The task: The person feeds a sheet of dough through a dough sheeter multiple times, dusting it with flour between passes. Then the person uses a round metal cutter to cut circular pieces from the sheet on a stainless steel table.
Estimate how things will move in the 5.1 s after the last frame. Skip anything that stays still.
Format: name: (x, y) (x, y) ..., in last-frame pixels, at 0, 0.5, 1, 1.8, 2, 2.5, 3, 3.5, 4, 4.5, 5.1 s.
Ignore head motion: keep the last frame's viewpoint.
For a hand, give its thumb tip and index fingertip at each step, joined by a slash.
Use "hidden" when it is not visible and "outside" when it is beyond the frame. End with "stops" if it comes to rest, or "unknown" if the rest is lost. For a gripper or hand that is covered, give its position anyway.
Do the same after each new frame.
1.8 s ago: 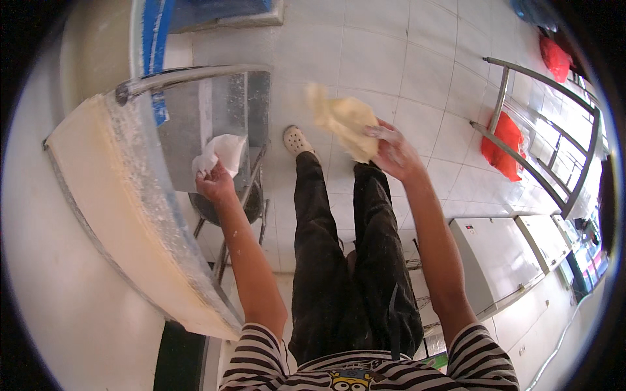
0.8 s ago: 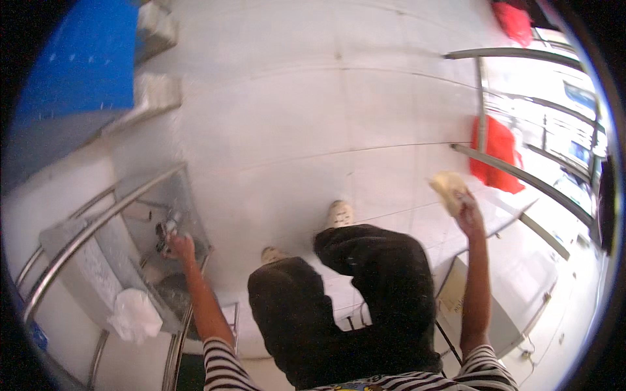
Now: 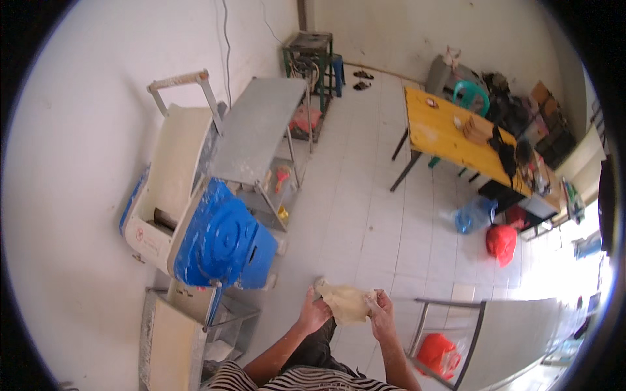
pale yellow dough sheet: (345, 301) (340, 192) (251, 114) stops
round metal cutter: hidden hidden (271, 133) (264, 100) (267, 102) (268, 96) stops
left hand: (312, 289)/(337, 294) (327, 175)/(330, 181) (267, 134)/(262, 140) (273, 117)/(267, 110) (276, 118)/(266, 113) (307, 108)/(282, 110) (312, 112)/(281, 120) (311, 118)/(278, 121) (310, 116)/(279, 118) (300, 97)/(288, 98) (265, 125)/(254, 125)
right hand: (367, 298)/(368, 297) (353, 182)/(351, 173) (295, 109)/(291, 105) (325, 74)/(326, 77) (313, 56)/(313, 57) (301, 54)/(299, 50) (305, 49)/(304, 48) (305, 52)/(303, 50) (306, 52)/(303, 50) (310, 40)/(310, 39) (279, 109)/(272, 94)

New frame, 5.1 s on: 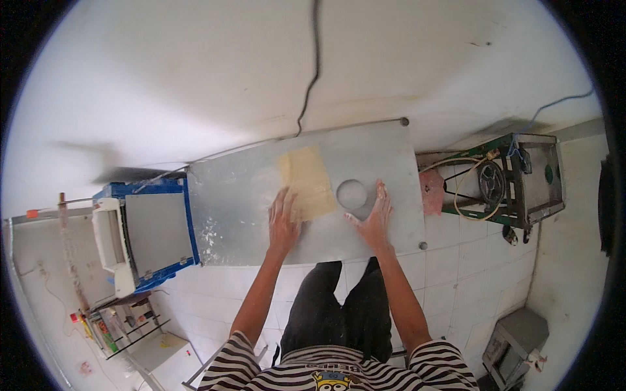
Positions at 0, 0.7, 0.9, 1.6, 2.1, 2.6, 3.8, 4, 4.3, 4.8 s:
pale yellow dough sheet: (306, 183) (304, 207) (299, 213) stops
round metal cutter: (352, 195) (319, 188) (321, 189) (316, 185) (317, 185) (318, 187) (308, 168) (308, 169) (304, 160) (304, 184)
left hand: (302, 211)/(295, 193) (314, 230)/(300, 205) (306, 228)/(292, 204) (302, 218)/(297, 198) (304, 218)/(295, 197) (304, 217)/(295, 197) (287, 245)/(273, 226) (288, 246)/(273, 227) (285, 242)/(270, 224) (283, 240)/(264, 225)
right hand: (351, 213)/(380, 182) (305, 198)/(343, 174) (307, 200)/(341, 174) (305, 197)/(334, 173) (306, 194)/(335, 172) (306, 195)/(335, 173) (316, 187)/(307, 169) (316, 186)/(306, 170) (310, 180)/(301, 163) (301, 186)/(297, 159)

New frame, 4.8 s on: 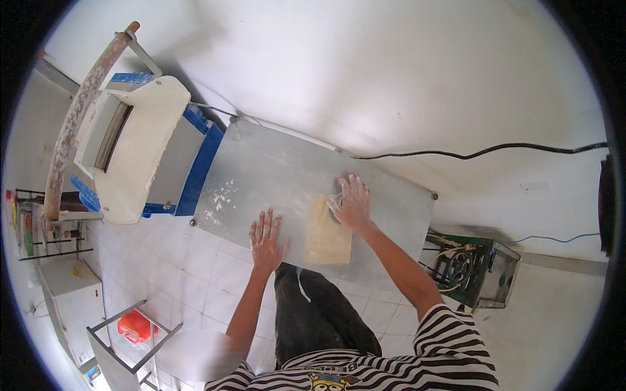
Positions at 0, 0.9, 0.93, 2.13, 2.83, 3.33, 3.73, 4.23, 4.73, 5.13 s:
round metal cutter: (340, 200) (390, 238) (389, 239) (338, 239) (329, 233) stops
round dough piece: hidden (343, 197) (343, 196) (275, 187) stops
left hand: (289, 238)/(279, 215) (358, 209)/(355, 195) (358, 208)/(355, 194) (288, 213)/(283, 198) (315, 215)/(318, 198) (313, 214)/(319, 199) (312, 214)/(318, 198) (310, 216)/(317, 199) (318, 229)/(318, 201) (313, 224)/(316, 200)
right hand: (332, 200)/(343, 176) (379, 243)/(408, 223) (378, 244)/(408, 224) (325, 251)/(352, 224) (314, 244)/(340, 218) (312, 242)/(341, 218) (311, 238)/(342, 216) (311, 238)/(341, 216) (316, 238)/(349, 219) (314, 240)/(346, 219)

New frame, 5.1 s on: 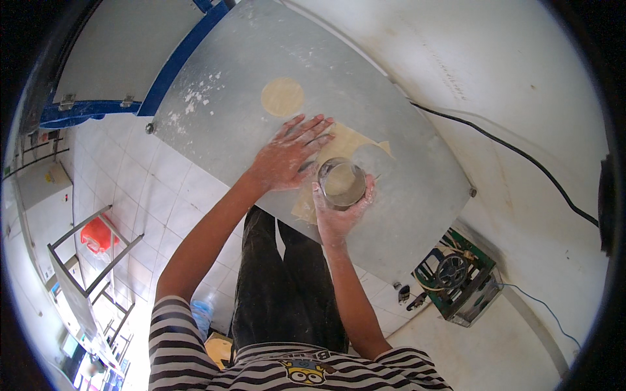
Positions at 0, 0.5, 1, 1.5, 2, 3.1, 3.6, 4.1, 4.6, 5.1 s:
round metal cutter: (341, 183) (337, 180) (337, 177) (329, 165) (337, 159) (394, 178) (417, 199) (422, 202) stops
round dough piece: hidden hidden hidden hidden hidden (324, 158) (325, 155) (310, 148) (280, 99) (284, 99)
left hand: (320, 165)/(334, 134) (315, 159)/(332, 133) (294, 145)/(300, 119) (220, 125)/(212, 106) (229, 132)/(220, 113) (322, 173)/(319, 156) (332, 163)/(322, 154) (311, 144)/(313, 147) (268, 96)/(265, 94) (272, 98)/(269, 96)
right hand: (313, 188)/(367, 174) (311, 186)/(364, 170) (311, 186)/(368, 171) (312, 162)/(326, 135) (317, 175)/(322, 149) (371, 182)/(411, 163) (394, 197)/(424, 179) (328, 167)/(325, 140) (295, 103)/(298, 103) (300, 103)/(306, 100)

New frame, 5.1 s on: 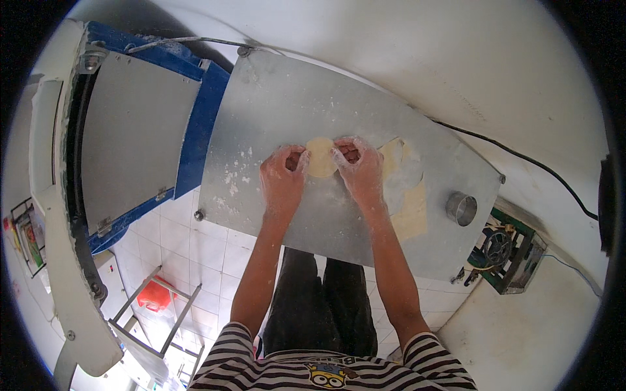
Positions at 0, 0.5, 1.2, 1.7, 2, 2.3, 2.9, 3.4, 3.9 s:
pale yellow dough sheet: (406, 200) (406, 200) (419, 209) (424, 210) stops
round metal cutter: (461, 208) (461, 208) (456, 207) (402, 222) (403, 218) (409, 224) (408, 223) (400, 228) (387, 230)
left hand: (306, 154)/(301, 152) (304, 157)/(294, 142) (392, 226)/(404, 207) (374, 213)/(385, 191) (365, 226)/(367, 210) (365, 229)/(368, 209) (365, 228)/(368, 209) (363, 225)/(369, 207) (362, 224)/(369, 207)
right hand: (334, 151)/(337, 145) (347, 149)/(351, 142) (437, 205)/(473, 195) (383, 228)/(421, 209) (382, 222)/(422, 206) (387, 229)/(427, 213) (388, 227)/(426, 212) (379, 235)/(416, 217) (367, 240)/(405, 220)

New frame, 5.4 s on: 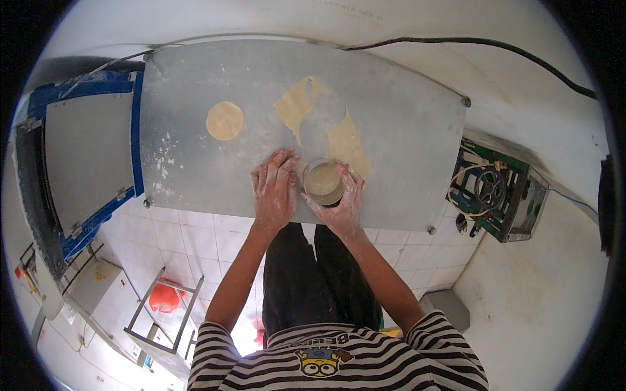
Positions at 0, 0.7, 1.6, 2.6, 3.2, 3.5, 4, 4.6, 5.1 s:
round metal cutter: (323, 182) (324, 182) (312, 157) (283, 169) (360, 158) (353, 147) (350, 150) (355, 149) (354, 158)
left hand: (291, 175)/(296, 158) (280, 180)/(284, 161) (252, 176)/(240, 159) (250, 177)/(244, 164) (326, 153)/(332, 137) (319, 151)/(325, 132) (317, 142)/(321, 131) stops
right hand: (307, 194)/(339, 166) (309, 203)/(352, 168) (303, 174)/(295, 147) (275, 197)/(286, 149) (347, 173)/(379, 138) (338, 164)/(371, 128) (336, 166)/(367, 131) (337, 163)/(374, 129) (339, 174)/(370, 140)

